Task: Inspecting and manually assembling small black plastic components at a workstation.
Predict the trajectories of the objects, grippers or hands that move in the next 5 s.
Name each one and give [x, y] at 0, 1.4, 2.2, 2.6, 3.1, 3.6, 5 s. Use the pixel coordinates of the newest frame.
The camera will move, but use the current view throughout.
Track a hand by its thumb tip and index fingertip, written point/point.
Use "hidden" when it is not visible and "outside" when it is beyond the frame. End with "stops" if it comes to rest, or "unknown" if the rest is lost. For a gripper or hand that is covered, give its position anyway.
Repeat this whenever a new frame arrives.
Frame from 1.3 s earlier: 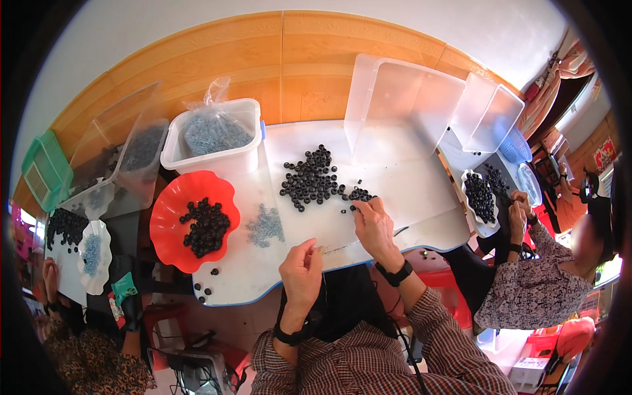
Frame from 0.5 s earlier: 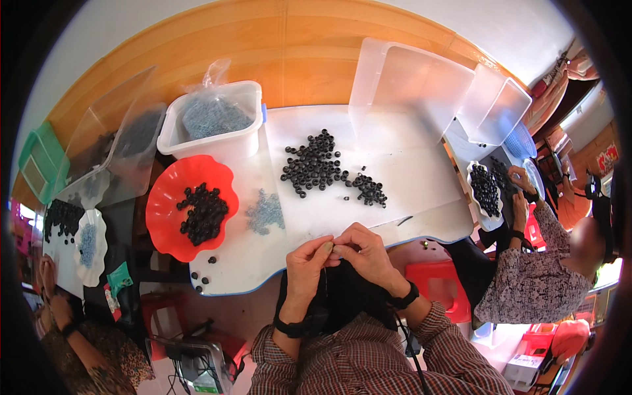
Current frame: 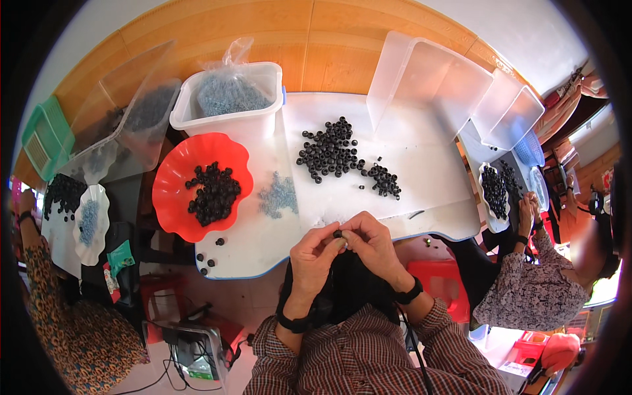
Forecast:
black plastic cap: [338, 234] [286, 247] [285, 244] [285, 245] hidden hidden hidden
left hand: [341, 242]/[339, 225] [290, 249]/[288, 238] [289, 247]/[288, 236] [290, 247]/[289, 236] [303, 232]/[306, 223] [321, 218]/[321, 214] [316, 200]/[322, 212]
right hand: [346, 233]/[344, 232] [294, 216]/[295, 213] [335, 201]/[334, 196] [327, 205]/[325, 199] [329, 208]/[328, 205] [329, 217]/[327, 221] [329, 211]/[330, 216]

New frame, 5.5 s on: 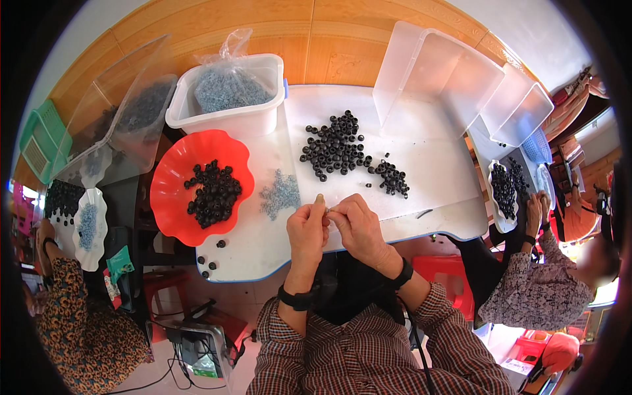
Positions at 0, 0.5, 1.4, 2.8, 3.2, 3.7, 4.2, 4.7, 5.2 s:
black plastic cap: hidden hidden hidden hidden hidden [316, 244] [318, 232] [327, 233] [332, 234]
left hand: [320, 196]/[326, 215] [321, 200]/[331, 212] [284, 228]/[273, 216] [277, 224]/[277, 221] [321, 234]/[322, 235] [310, 227]/[328, 228] [318, 233]/[323, 219] [319, 233]/[329, 222] [323, 234]/[332, 224]
right hand: [334, 214]/[338, 212] [337, 213]/[339, 214] [302, 216]/[306, 216] [316, 235]/[318, 231] [329, 238]/[332, 233] [344, 233]/[343, 229] [353, 232]/[352, 229] stops

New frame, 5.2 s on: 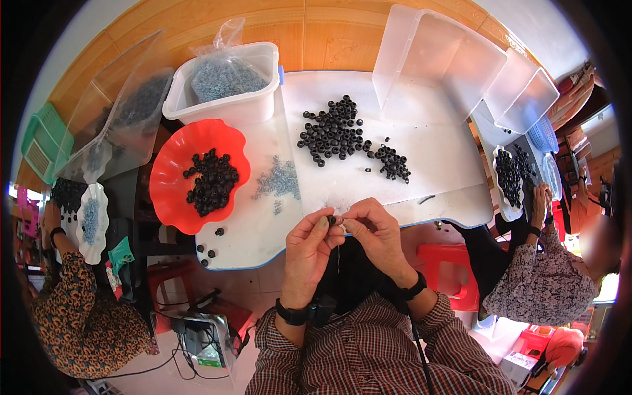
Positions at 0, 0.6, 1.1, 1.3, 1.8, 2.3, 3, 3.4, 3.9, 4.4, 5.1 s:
black plastic cap: [331, 220] [337, 223] [339, 225] [340, 224] [338, 220] [338, 217] [347, 220] stops
small black plastic insert: [367, 170] [367, 170] [367, 170] [367, 170] [367, 170] [369, 173] [355, 207] [356, 212] [353, 216] stops
left hand: [321, 220]/[330, 209] [329, 222]/[334, 213] [333, 224]/[339, 215] [330, 223]/[339, 215] [330, 219]/[338, 209] [329, 216]/[339, 207] [340, 219]/[349, 209] stops
right hand: [348, 220]/[348, 217] [348, 223]/[348, 220] [349, 224]/[350, 221] [350, 224]/[352, 220] [353, 206]/[356, 200] [374, 177]/[374, 172] [362, 210]/[358, 202] [359, 217]/[359, 209] [357, 221]/[356, 214] stops

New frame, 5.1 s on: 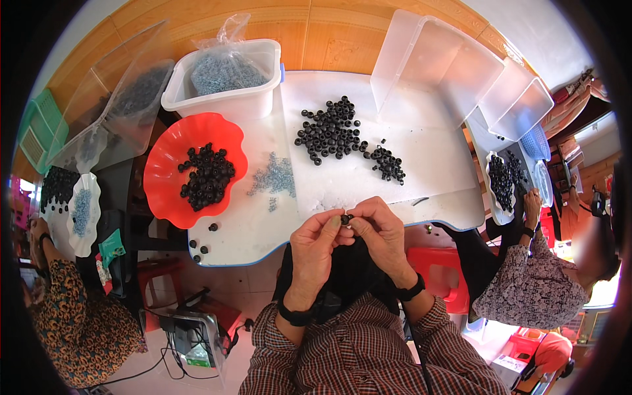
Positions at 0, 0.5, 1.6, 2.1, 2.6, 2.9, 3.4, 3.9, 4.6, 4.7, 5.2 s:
black plastic cap: [345, 219] [341, 223] [330, 224] [325, 222] [334, 230] [339, 232] [343, 239] [268, 209] hidden hidden hidden
left hand: [336, 218]/[341, 210] [332, 219]/[336, 210] [321, 221]/[333, 212] [312, 220]/[326, 207] [328, 227]/[332, 214] [336, 235]/[336, 222] [343, 246]/[341, 230] [268, 214]/[266, 203] [220, 184]/[215, 181] [221, 182]/[216, 174] [230, 182]/[223, 177]
right hand: [354, 221]/[352, 214] [352, 222]/[351, 217] [355, 228]/[350, 221] [352, 230]/[347, 223] [345, 234]/[341, 224] [348, 237]/[343, 226] [355, 243]/[352, 237] [342, 243]/[344, 242] [346, 243]/[349, 241] [348, 242]/[351, 241] [344, 245]/[345, 242]

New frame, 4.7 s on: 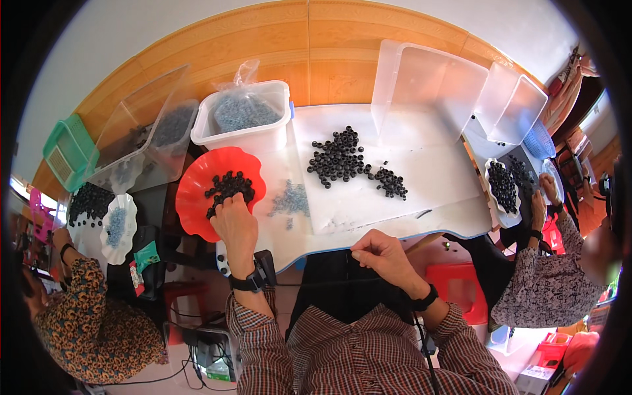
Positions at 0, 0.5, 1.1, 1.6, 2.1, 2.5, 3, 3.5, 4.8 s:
black plastic cap: [371, 177] [371, 177] [371, 177] [368, 175] [345, 213] [341, 234] [343, 233] [343, 234] [302, 244]
left hand: [242, 207]/[238, 201] [250, 206]/[244, 202] [286, 221]/[283, 217] [323, 234]/[321, 230] [328, 233]/[324, 222] [334, 237]/[338, 228] [337, 234]/[341, 232] [336, 234]/[341, 234] [295, 243]/[303, 240]
right hand: [355, 254]/[358, 252] [353, 257]/[353, 254] [376, 205]/[375, 202] [370, 180]/[373, 179] [349, 219]/[350, 214] [346, 241]/[344, 234] [346, 240]/[350, 233] [345, 241]/[352, 236] [318, 224]/[315, 220]

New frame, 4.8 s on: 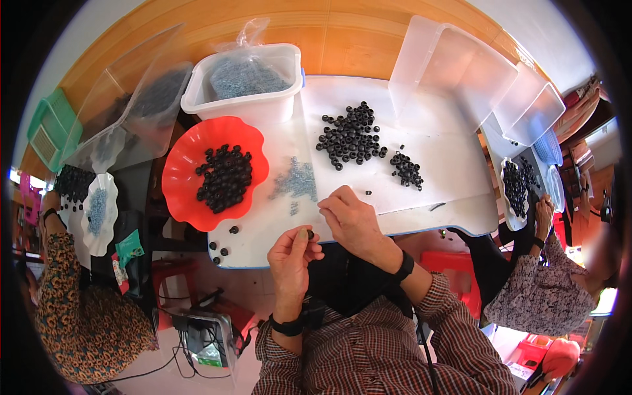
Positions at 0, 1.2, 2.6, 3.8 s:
black plastic cap: [310, 234] [301, 230] [321, 232] [344, 224]
small black plastic insert: [368, 193] [368, 193] [368, 193] [365, 210]
left hand: [301, 231]/[309, 227] [293, 225]/[301, 221] [314, 228]/[321, 222] [334, 220]/[345, 216]
right hand: [327, 210]/[325, 206] [320, 222]/[319, 220] [329, 234]/[333, 231] [369, 215]/[364, 205]

